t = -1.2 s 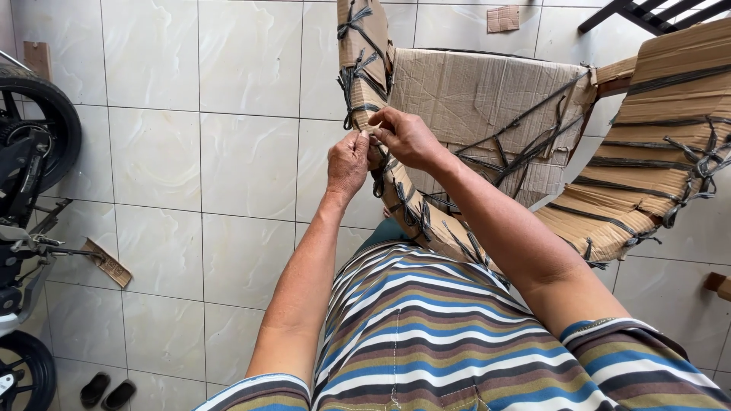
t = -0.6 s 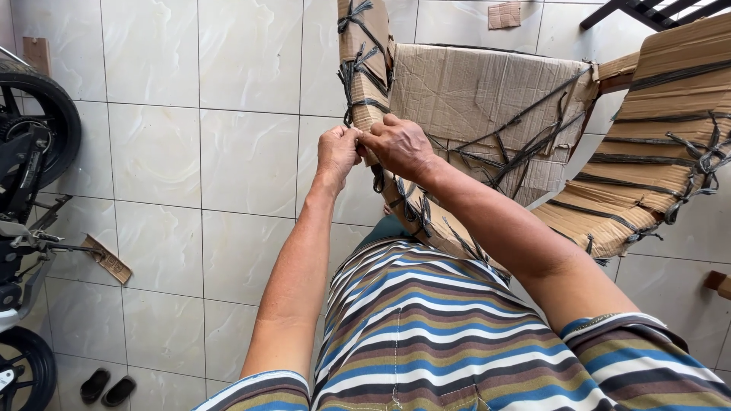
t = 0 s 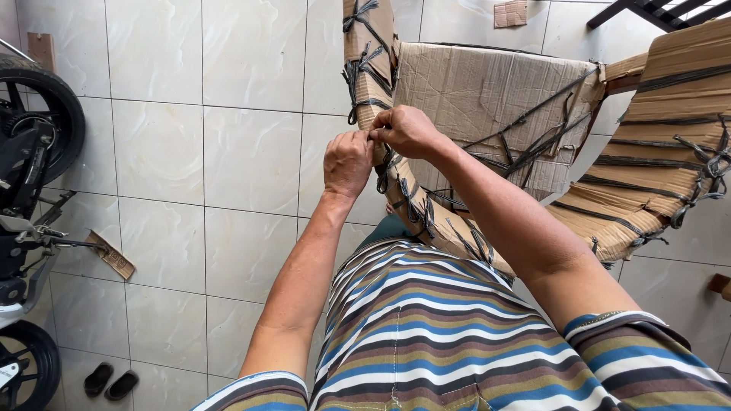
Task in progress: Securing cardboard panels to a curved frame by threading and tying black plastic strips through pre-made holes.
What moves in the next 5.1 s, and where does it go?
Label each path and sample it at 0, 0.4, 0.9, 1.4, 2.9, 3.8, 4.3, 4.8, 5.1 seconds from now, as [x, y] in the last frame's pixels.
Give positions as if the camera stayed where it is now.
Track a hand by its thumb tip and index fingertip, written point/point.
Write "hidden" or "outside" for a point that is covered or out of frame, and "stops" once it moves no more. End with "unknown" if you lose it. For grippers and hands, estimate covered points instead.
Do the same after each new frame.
short black plastic strip: [372, 134] [374, 131] [380, 127] [370, 119] [369, 123] [372, 126] stops
left hand: [370, 141]/[366, 140] [351, 144]/[349, 149] [373, 123]/[376, 128] [375, 125]/[378, 124] [365, 132]/[358, 109] [365, 130]/[363, 123] [371, 136]/[368, 133] stops
right hand: [370, 133]/[369, 133] [385, 126]/[388, 128] [389, 122]/[390, 121] [379, 115]/[373, 112] [373, 127]/[369, 125] stops

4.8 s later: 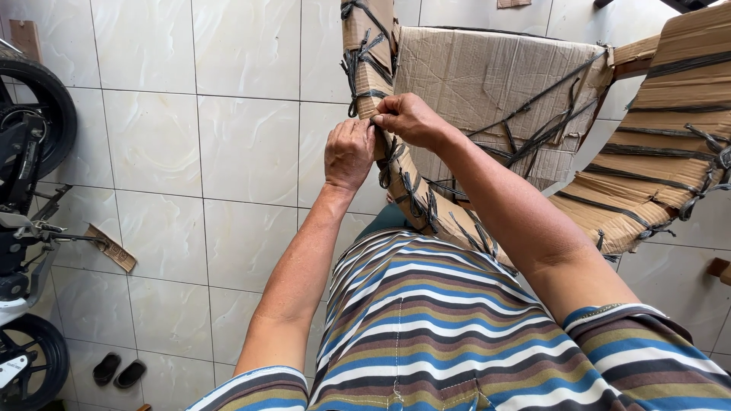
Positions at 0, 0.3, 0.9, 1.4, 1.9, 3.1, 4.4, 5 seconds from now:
long black plastic strip: hidden hidden hidden hidden hidden [504, 176] [628, 126] [591, 220]
left hand: [370, 127]/[368, 125] [370, 126]/[368, 125] [368, 127]/[365, 133] [362, 134]/[362, 138] [361, 138]/[357, 128] [421, 148]/[421, 145] [458, 157]/[450, 149] [440, 263]/[439, 278]
right hand: [373, 118]/[373, 120] [374, 118]/[374, 120] [374, 118]/[374, 117] [380, 109]/[384, 112] [405, 121]/[408, 121] [472, 200]/[468, 202] [642, 139]/[645, 120] [708, 150]/[730, 135]

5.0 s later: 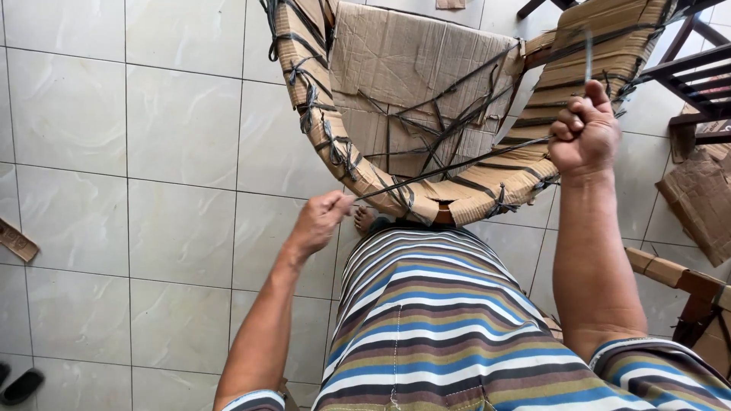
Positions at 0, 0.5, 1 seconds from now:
long black plastic strip: [485, 156] [482, 155] [536, 126]
left hand: [351, 199]/[351, 216] [375, 214]/[372, 218] [404, 193]/[412, 207]
right hand: [578, 99]/[592, 83] [526, 122]/[532, 95] [466, 164]/[461, 174]

